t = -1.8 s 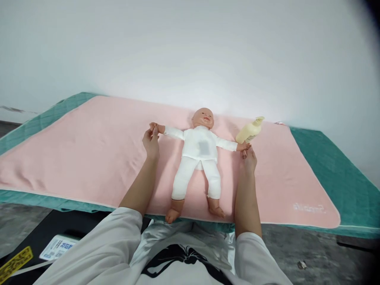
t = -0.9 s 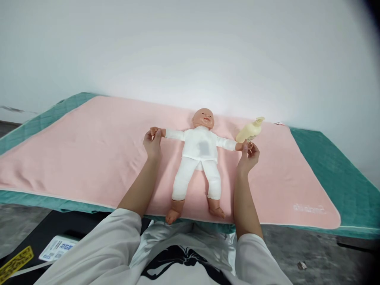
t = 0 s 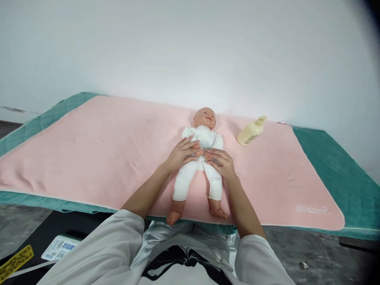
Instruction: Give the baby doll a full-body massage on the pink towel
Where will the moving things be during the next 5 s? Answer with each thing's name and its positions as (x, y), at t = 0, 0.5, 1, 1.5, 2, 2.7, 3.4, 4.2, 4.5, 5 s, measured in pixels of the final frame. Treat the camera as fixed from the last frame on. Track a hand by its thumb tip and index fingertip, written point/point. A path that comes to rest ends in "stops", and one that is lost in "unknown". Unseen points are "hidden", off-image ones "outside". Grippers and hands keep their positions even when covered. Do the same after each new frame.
left hand: (198, 159)/(202, 150) (188, 146)/(188, 140) (161, 131)/(158, 127) (156, 135)/(156, 136) (169, 135)/(164, 130) (197, 158)/(201, 149) (183, 143)/(181, 132) (152, 135)/(157, 134) (154, 131)/(157, 129) (183, 145)/(180, 134)
right hand: (208, 162)/(207, 157) (222, 153)/(225, 147) (256, 150)/(256, 147) (251, 151)/(250, 151) (243, 149)/(249, 144) (211, 161)/(208, 154) (230, 150)/(234, 143) (248, 147)/(248, 150) (248, 147)/(252, 145) (232, 151)/(236, 143)

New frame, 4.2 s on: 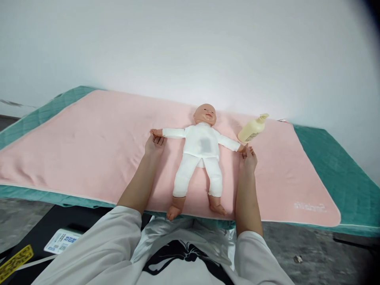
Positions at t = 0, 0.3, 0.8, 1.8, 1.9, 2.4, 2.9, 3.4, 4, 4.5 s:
left hand: (152, 131)/(156, 131) (154, 127)/(157, 125) (184, 141)/(180, 131) (197, 160)/(200, 144) (197, 159)/(199, 144) (186, 143)/(183, 132) (152, 130)/(156, 127) (150, 133)/(157, 133) (160, 129)/(161, 122) (195, 153)/(198, 141)
right hand: (248, 145)/(248, 148) (248, 144)/(252, 142) (232, 148)/(237, 140) (210, 160)/(210, 150) (212, 159)/(213, 149) (239, 146)/(238, 141) (253, 146)/(249, 146) (247, 145)/(246, 149) (244, 146)/(249, 139) (215, 158)/(216, 146)

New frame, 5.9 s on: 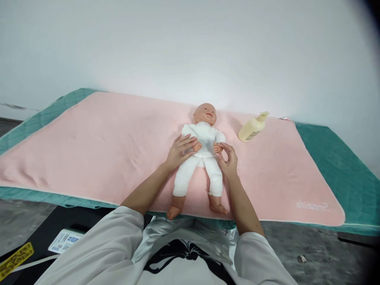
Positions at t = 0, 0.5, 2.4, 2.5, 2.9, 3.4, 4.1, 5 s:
left hand: (195, 152)/(197, 142) (170, 134)/(168, 125) (164, 145)/(151, 132) (168, 144)/(155, 130) (179, 130)/(159, 113) (190, 122)/(168, 105) (189, 124)/(182, 110) (189, 121)/(182, 110)
right hand: (217, 154)/(221, 145) (252, 147)/(249, 144) (244, 154)/(257, 147) (241, 153)/(255, 145) (231, 141)/(248, 130) (225, 130)/(237, 119) (219, 127)/(226, 117) (220, 127)/(225, 118)

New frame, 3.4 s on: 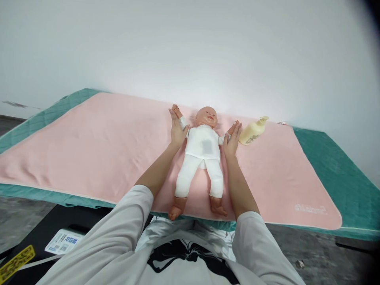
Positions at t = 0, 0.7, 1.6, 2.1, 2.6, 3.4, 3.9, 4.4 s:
left hand: (192, 124)/(171, 108) (190, 126)/(184, 112) (191, 123)/(184, 113) (178, 118)/(169, 109) (173, 148)/(168, 137) (174, 155)/(173, 146) (168, 120)/(158, 113) (187, 118)/(179, 106)
right hand: (227, 132)/(238, 122) (220, 130)/(227, 121) (221, 130)/(226, 122) (230, 127)/(240, 118) (228, 157)/(234, 151) (229, 166)/(233, 158) (242, 140)/(250, 134) (222, 128)/(228, 119)

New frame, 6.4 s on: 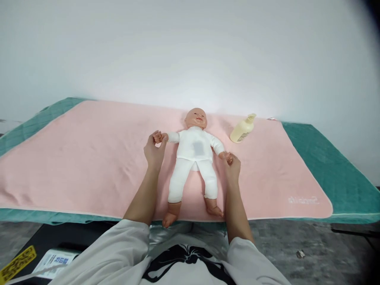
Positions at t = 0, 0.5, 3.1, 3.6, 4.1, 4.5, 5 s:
right hand: (225, 156)/(224, 156) (222, 163)/(223, 158) (217, 128)/(218, 121) (228, 131)/(233, 124) (230, 147)/(231, 144) (224, 163)/(223, 160) (221, 164)/(225, 159)

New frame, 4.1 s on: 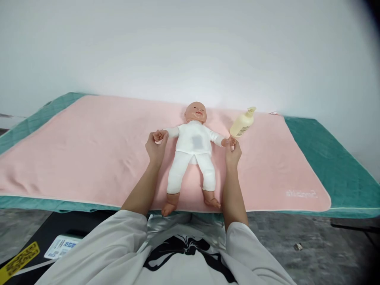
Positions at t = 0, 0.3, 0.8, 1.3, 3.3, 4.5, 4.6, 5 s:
left hand: (166, 135)/(161, 136) (166, 151)/(162, 148) (164, 155)/(163, 150) (154, 134)/(148, 123) (178, 122)/(172, 114) (159, 137)/(153, 133) (159, 141)/(153, 136) (162, 151)/(155, 142)
right hand: (229, 141)/(230, 138) (222, 157)/(222, 154) (220, 159)/(223, 154) (232, 144)/(238, 138) unknown

